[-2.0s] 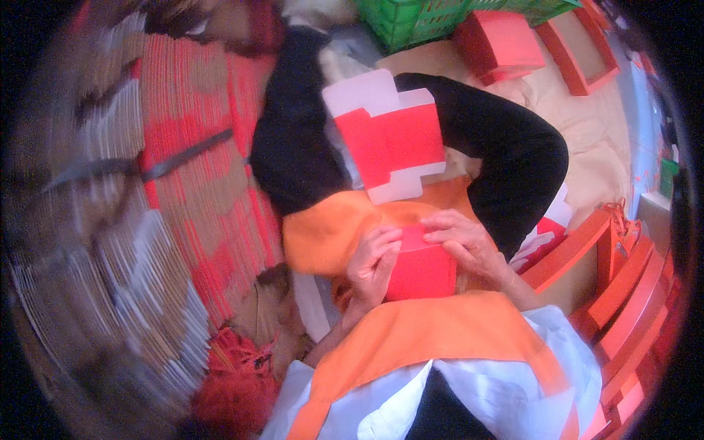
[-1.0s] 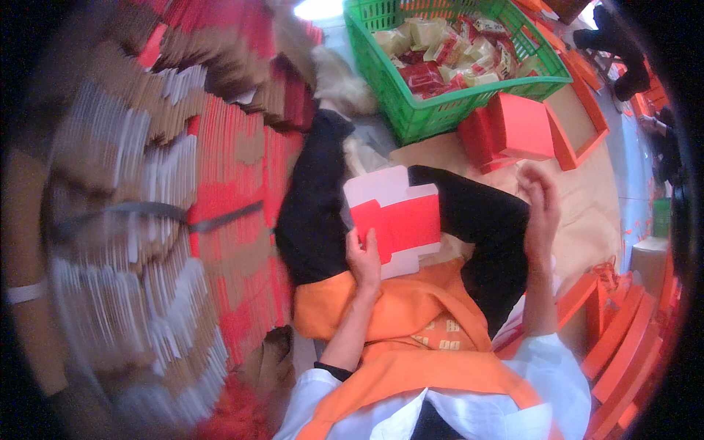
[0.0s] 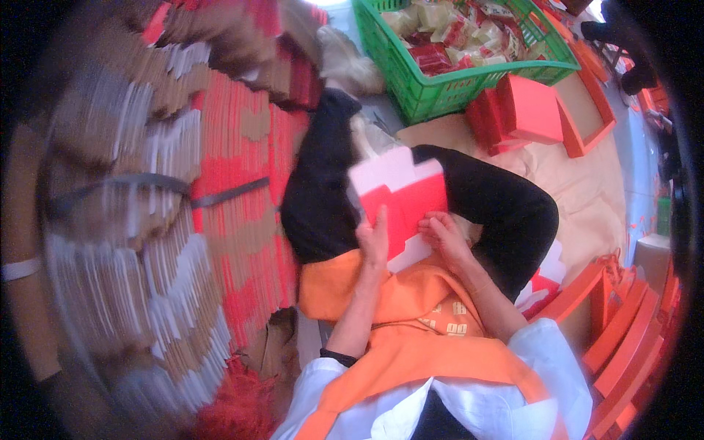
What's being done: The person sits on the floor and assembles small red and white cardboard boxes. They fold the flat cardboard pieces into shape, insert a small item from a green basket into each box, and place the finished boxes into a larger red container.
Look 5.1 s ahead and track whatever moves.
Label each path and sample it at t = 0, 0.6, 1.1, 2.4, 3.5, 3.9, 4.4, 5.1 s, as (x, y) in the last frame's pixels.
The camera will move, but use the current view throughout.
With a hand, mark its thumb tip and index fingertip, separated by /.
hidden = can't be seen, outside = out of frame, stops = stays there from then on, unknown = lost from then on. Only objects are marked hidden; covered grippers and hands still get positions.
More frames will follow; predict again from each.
red cardboard box: (400, 207) (393, 194) (404, 191) (420, 291) (431, 297) (429, 297) (375, 214) (360, 205)
left hand: (377, 206)/(376, 202) (367, 206)/(376, 207) (389, 213)/(360, 207) (395, 282)/(381, 269) (404, 285)/(409, 270) (409, 291)/(406, 283) (346, 223)/(325, 202) (312, 227)/(310, 217)
right hand: (433, 219)/(427, 214) (442, 215)/(430, 212) (419, 221)/(410, 209) (444, 263)/(451, 236) (446, 263)/(440, 265) (446, 269)/(443, 274) (461, 106)/(452, 101) (431, 74)/(420, 43)

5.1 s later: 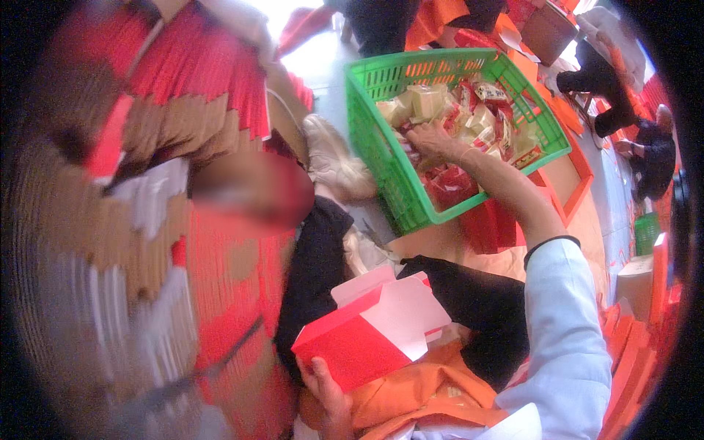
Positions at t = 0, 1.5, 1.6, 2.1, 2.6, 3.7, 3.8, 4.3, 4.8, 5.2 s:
red cardboard box: (361, 338) (392, 351) (404, 359) (424, 419) (423, 421) (424, 422) (424, 423) (544, 256) (540, 199) (540, 199)
red cardboard box: (365, 286) (365, 286) (365, 286) (365, 286) (365, 286) (365, 286) (365, 286) (365, 286) (382, 292) (375, 287)
small wrapped snack packet: (419, 152) (424, 341) (424, 346) (424, 405) hidden hidden hidden hidden hidden hidden
left hand: (314, 360)/(307, 341) (359, 367)/(347, 348) (376, 373)/(362, 353) (394, 402)/(404, 395) (403, 419)/(388, 411) (401, 413)/(402, 410) (402, 413)/(403, 412) (366, 348)/(334, 333) (375, 333)/(360, 326) (356, 335)/(363, 331)
right hand: (423, 170)/(412, 135) (438, 380)/(446, 343) (435, 381)/(442, 347) (441, 409)/(437, 397) (440, 404)/(448, 387) (444, 398)/(431, 398) (442, 404)/(432, 399) (573, 261)/(562, 245) (570, 215)/(575, 200) (442, 338)/(429, 329)

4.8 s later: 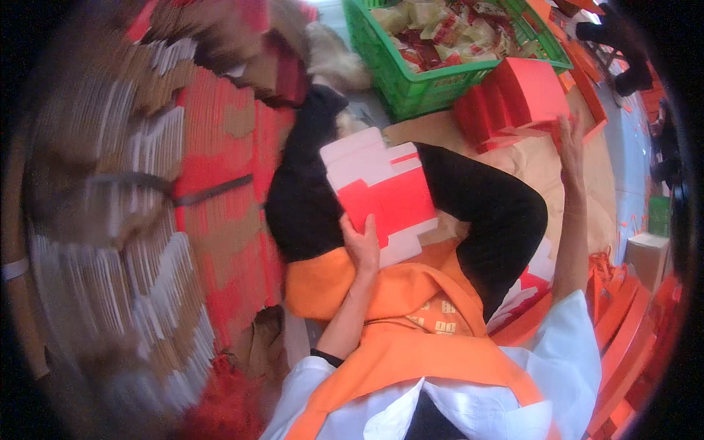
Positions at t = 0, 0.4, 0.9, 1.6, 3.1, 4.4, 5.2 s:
red cardboard box: (383, 198) (373, 189) (379, 186) (388, 198) (400, 287) (408, 293) (412, 295)
left hand: (366, 217)/(352, 211) (343, 209)/(352, 207) (351, 212)/(357, 207) (376, 215)/(348, 204) (380, 295)/(382, 287) (396, 292)/(386, 271) (388, 284)/(387, 269)
right hand: (564, 118)/(570, 110) (429, 216)/(417, 209) (427, 216)/(416, 214) (398, 227)/(392, 215) (425, 272)/(438, 221) (427, 275)/(424, 259) (431, 263)/(422, 264)

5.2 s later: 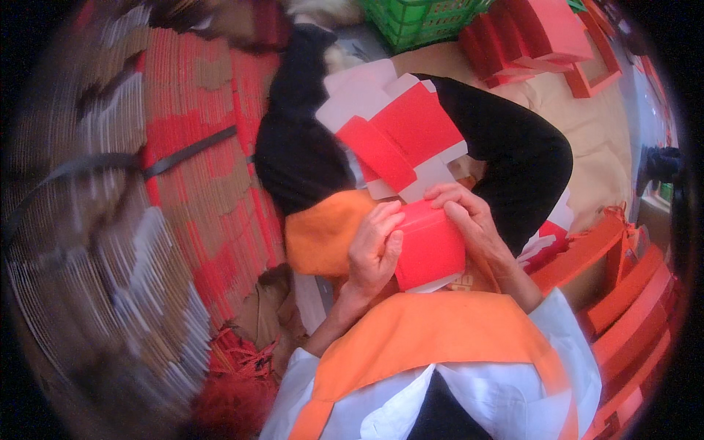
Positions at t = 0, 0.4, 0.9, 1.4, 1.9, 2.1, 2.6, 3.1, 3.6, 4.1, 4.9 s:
red cardboard box: (427, 245) (427, 245) (425, 247) (418, 252) (353, 155) (355, 154) (351, 147) (376, 156) (368, 158) (426, 260) (419, 264)
red wrapped snack packet: hidden hidden hidden hidden outside outside outside (468, 129) (411, 131) (429, 232) hidden
left hand: (399, 232)/(397, 215) (408, 238)/(401, 215) (397, 237)/(394, 222) (415, 242)/(402, 217) (295, 167)/(287, 153) (306, 173)/(296, 164) (299, 165)/(294, 156) (330, 172)/(313, 156) (318, 181)/(322, 169) (370, 245)/(381, 211) (401, 252)/(390, 238)
right hand: (447, 207)/(437, 209) (450, 199)/(435, 205) (456, 211)/(441, 211) (442, 237)/(433, 228) outside outside outside (493, 103)/(466, 93) (453, 163)/(441, 117) (448, 242)/(432, 218) (441, 243)/(445, 223)

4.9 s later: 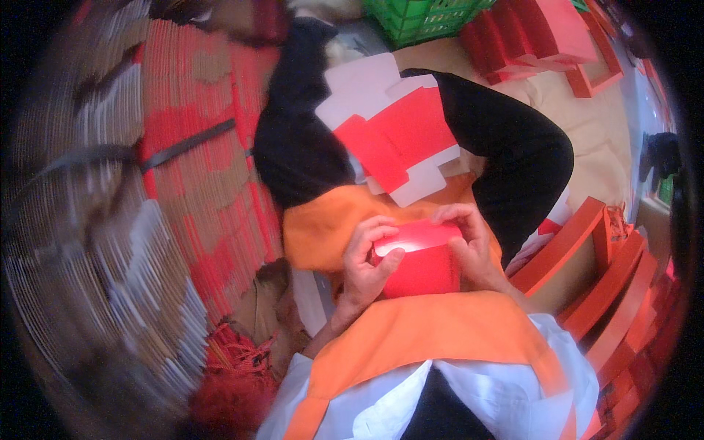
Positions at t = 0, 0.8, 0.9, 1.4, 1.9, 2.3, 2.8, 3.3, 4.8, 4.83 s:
red cardboard box: (419, 260) (423, 262) (423, 263) (444, 243) (573, 15) (577, 19) stops
red cardboard box: (391, 130) (391, 130) (391, 130) (391, 130) (391, 130) (383, 133) (387, 143) (419, 151) (422, 258) (423, 257)
left hand: (400, 247)/(389, 233) (397, 244)/(398, 240) (396, 245)/(397, 244) (385, 206)/(398, 199) (381, 163)/(333, 153) (362, 157)/(355, 149) (353, 171)/(360, 169) (358, 170)/(368, 164) (395, 249)/(383, 240) (399, 250)/(386, 240)
right hand: (441, 239)/(445, 218) (446, 230)/(431, 233) (446, 234)/(432, 237) (488, 210)/(471, 194) (623, 58)/(611, 44) (510, 137)/(501, 123) (435, 167)/(419, 167) (450, 182)/(428, 174) (448, 231)/(448, 204) (447, 235)/(446, 208)

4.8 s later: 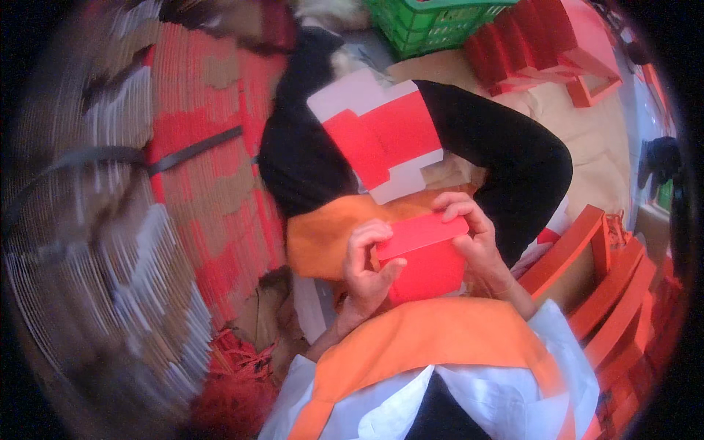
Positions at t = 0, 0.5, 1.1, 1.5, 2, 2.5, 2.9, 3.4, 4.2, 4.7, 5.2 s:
red cardboard box: (424, 258) (424, 262) (422, 262) (334, 140) (345, 149) (336, 142) (358, 145) (381, 158) (427, 271) (422, 267) (419, 268)
gold and red snack packet: hidden hidden hidden hidden hidden outside (453, 69) (445, 149) (425, 247) (424, 247) hidden
left hand: (400, 252)/(388, 243) (396, 242)/(398, 232) (406, 249)/(393, 233) (278, 166)/(272, 155) (301, 184)/(297, 175) (296, 172)/(291, 159) (317, 174)/(306, 162) (338, 176)/(330, 159) (406, 262)/(402, 234) (400, 261)/(380, 236) (399, 253)/(392, 240)
right hand: (446, 240)/(446, 213) (446, 227)/(441, 221) (440, 226)/(435, 224) outside (407, 12)/(412, 8) outside (473, 68)/(477, 54) (428, 110)/(420, 93) (443, 259)/(431, 237) (443, 246)/(457, 219) (439, 245)/(435, 234)

